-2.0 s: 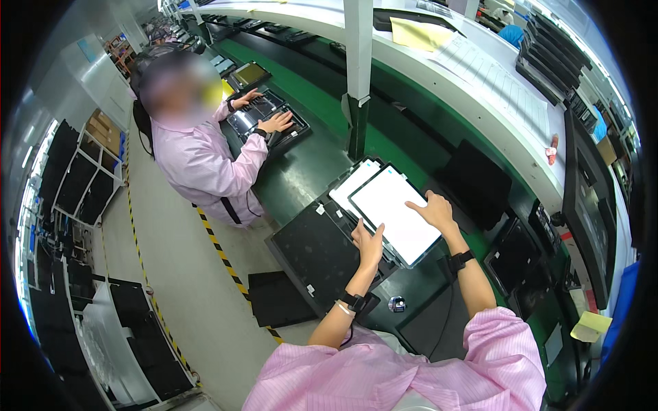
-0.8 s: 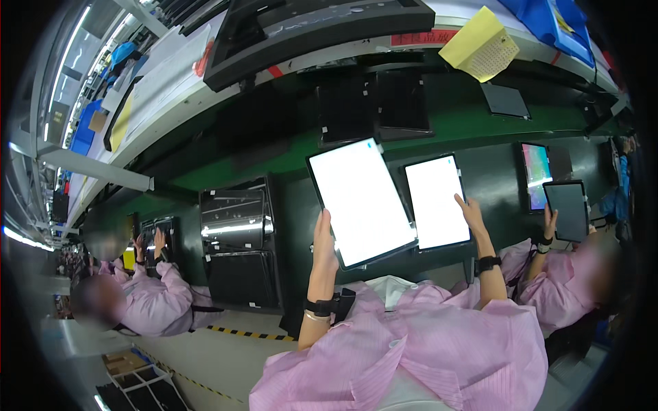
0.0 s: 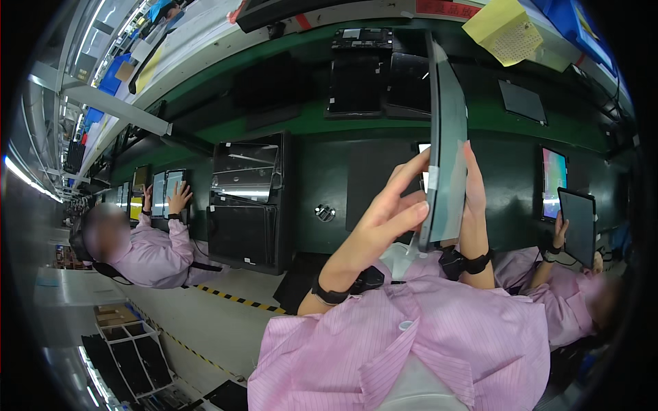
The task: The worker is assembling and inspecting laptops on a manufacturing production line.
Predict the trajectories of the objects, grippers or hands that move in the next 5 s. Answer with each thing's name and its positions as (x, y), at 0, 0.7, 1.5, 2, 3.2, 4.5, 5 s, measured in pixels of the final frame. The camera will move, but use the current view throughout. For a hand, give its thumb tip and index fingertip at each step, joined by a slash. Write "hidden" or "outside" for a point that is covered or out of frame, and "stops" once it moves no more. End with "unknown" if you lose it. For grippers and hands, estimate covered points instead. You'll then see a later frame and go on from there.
tablet with loose protective film: (444, 144) (520, 158) (490, 160) (445, 176) (446, 204) (449, 217) (443, 216)
left hand: (426, 204)/(424, 149) (526, 276)/(517, 171) (447, 82)/(444, 80) (419, 155)/(414, 141) (417, 182)/(416, 170) (440, 199)/(447, 185) (452, 205)/(456, 192)
right hand: (467, 145)/(444, 139) (493, 156)/(485, 153) (467, 185)/(465, 194) (501, 172)/(489, 168) (459, 204)/(461, 202) (476, 217)/(479, 218) (471, 210)/(475, 208)

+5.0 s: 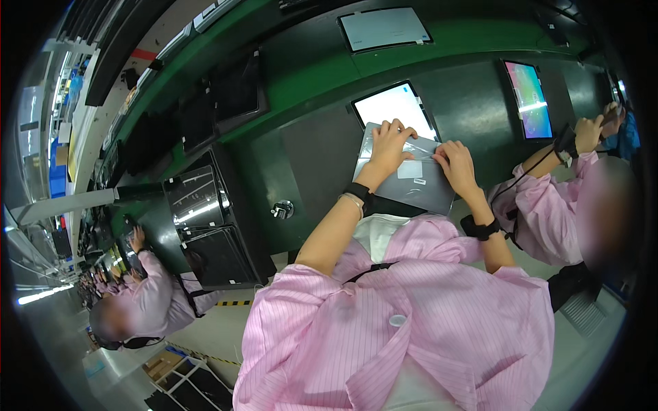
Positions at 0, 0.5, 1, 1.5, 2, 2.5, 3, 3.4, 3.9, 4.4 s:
tablet with loose protective film: (407, 173) (412, 168) (411, 159) (419, 158) (429, 154) (430, 152) (423, 156) (415, 150) (325, 177) (343, 164)
tablet with dim lit screen: (385, 28) (385, 28) (385, 28) (385, 28) (385, 28) (385, 28) (385, 28) (385, 28) (296, 51) (301, 51)
left hand: (413, 158)/(414, 142) (402, 145)/(400, 142) (403, 126)/(398, 125) (405, 122)/(399, 119) (404, 124)/(400, 121) (402, 126)/(399, 121) (437, 154)/(437, 123) (354, 139)/(334, 113) (308, 187)/(313, 183) (331, 165)/(331, 160)
right hand: (437, 157)/(441, 154) (445, 153)/(450, 149) (445, 136)/(452, 134) (451, 128)/(456, 126) (455, 112)/(458, 112) (458, 103)/(457, 100) (468, 127)/(470, 135) (475, 118)/(479, 135) (329, 76)/(323, 51) (336, 56)/(313, 46)

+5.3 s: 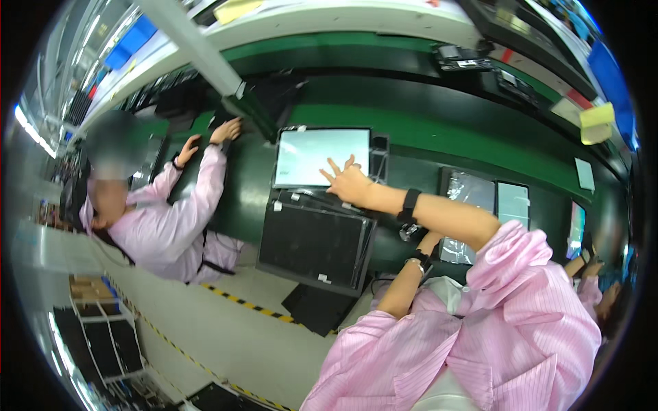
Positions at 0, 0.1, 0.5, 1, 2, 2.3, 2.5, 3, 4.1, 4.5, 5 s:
tablet with loose protective film: (468, 200) (470, 206) (500, 199) (540, 218) (547, 230) (543, 201) (545, 199) (546, 208) (543, 214) stops
left hand: (461, 205)/(457, 194) (458, 198)/(456, 187) (495, 236)/(495, 216) (529, 244)/(531, 232) (546, 214)/(541, 201) (551, 220)/(546, 209) (546, 230)/(545, 223) (542, 246)/(543, 235) (535, 260)/(535, 237) (528, 244)/(526, 246) (524, 258)/(525, 256)
right hand: (330, 191)/(321, 168) (334, 190)/(329, 162) (509, 206)/(502, 206) (557, 209)/(551, 200) (565, 226)/(567, 192) (561, 191)/(546, 174) (552, 186)/(548, 183) (555, 188)/(553, 183) (553, 191)/(550, 189) (553, 193)/(549, 191) (558, 194)/(555, 186)

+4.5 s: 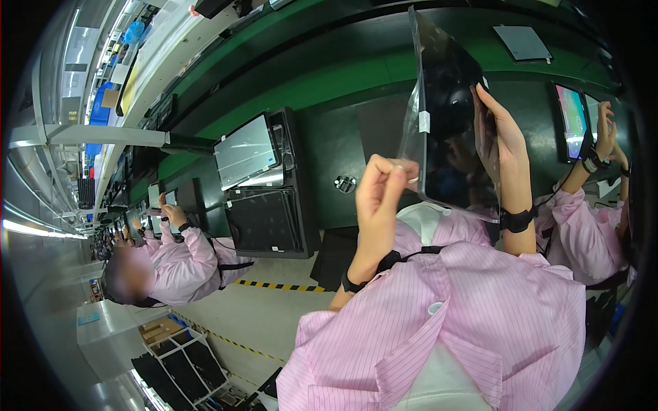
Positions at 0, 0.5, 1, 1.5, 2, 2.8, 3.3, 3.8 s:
tablet with loose protective film: (454, 123) (454, 125) (456, 128) (457, 128) (462, 131) (472, 133) (459, 134) (456, 138)
left hand: (402, 178)/(402, 182) (404, 199)/(415, 193) (408, 202)/(412, 171) (409, 201)/(425, 177) (412, 202)/(429, 178) (412, 196)/(399, 148) (411, 193)/(409, 158) (417, 199)/(408, 161)
right hand: (483, 88)/(480, 86) (485, 86)/(481, 77) (487, 88)/(483, 81) (484, 88)/(474, 81) (484, 91)/(476, 88) (488, 103)/(479, 94) (474, 107)/(473, 100) (477, 104)/(473, 100)

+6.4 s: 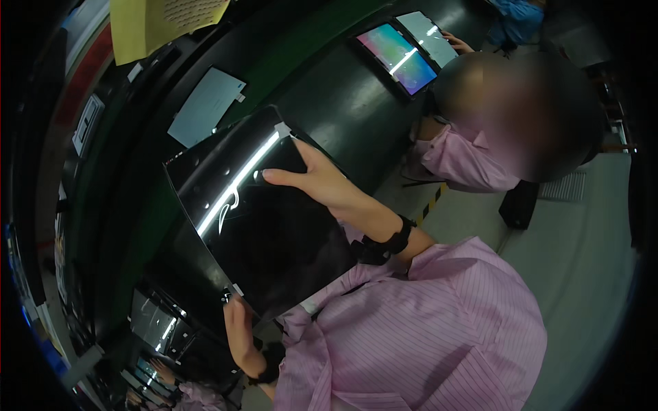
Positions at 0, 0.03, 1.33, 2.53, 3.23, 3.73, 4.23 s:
tablet with loose protective film: (262, 214) (260, 217) (255, 232) hidden (247, 221) stops
tablet with dim lit screen: (207, 107) (207, 107) (203, 125) (217, 247) (198, 243) (195, 249) (190, 253)
left hand: (237, 303)/(242, 291) (235, 296)/(240, 282) (256, 258)/(257, 272) (219, 255)/(221, 246) (185, 320)/(153, 314) (75, 367)/(36, 302) (93, 372)/(60, 332)
right hand: (270, 175)/(272, 141) (266, 177)/(271, 142) (225, 130)/(211, 120) (263, 257)/(238, 226) (201, 234)/(204, 227) (203, 250)/(204, 220) (302, 319)/(310, 320)

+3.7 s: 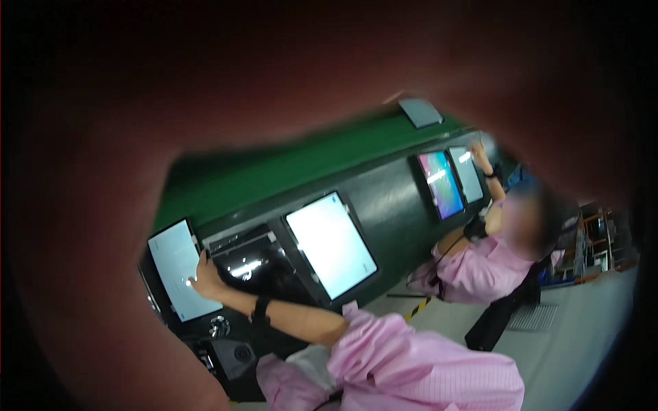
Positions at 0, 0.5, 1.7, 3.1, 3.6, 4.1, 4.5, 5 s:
tablet with loose protective film: (259, 272) (259, 272) (259, 272) (259, 272) (259, 272) (259, 272) (257, 277) (287, 267)
right hand: (193, 276)/(207, 249) (273, 381)/(277, 384) (319, 297)/(314, 301) (438, 360)/(437, 338) (410, 361)/(407, 356) (297, 305)/(295, 285) (292, 300)/(297, 268) (315, 276)/(305, 260)

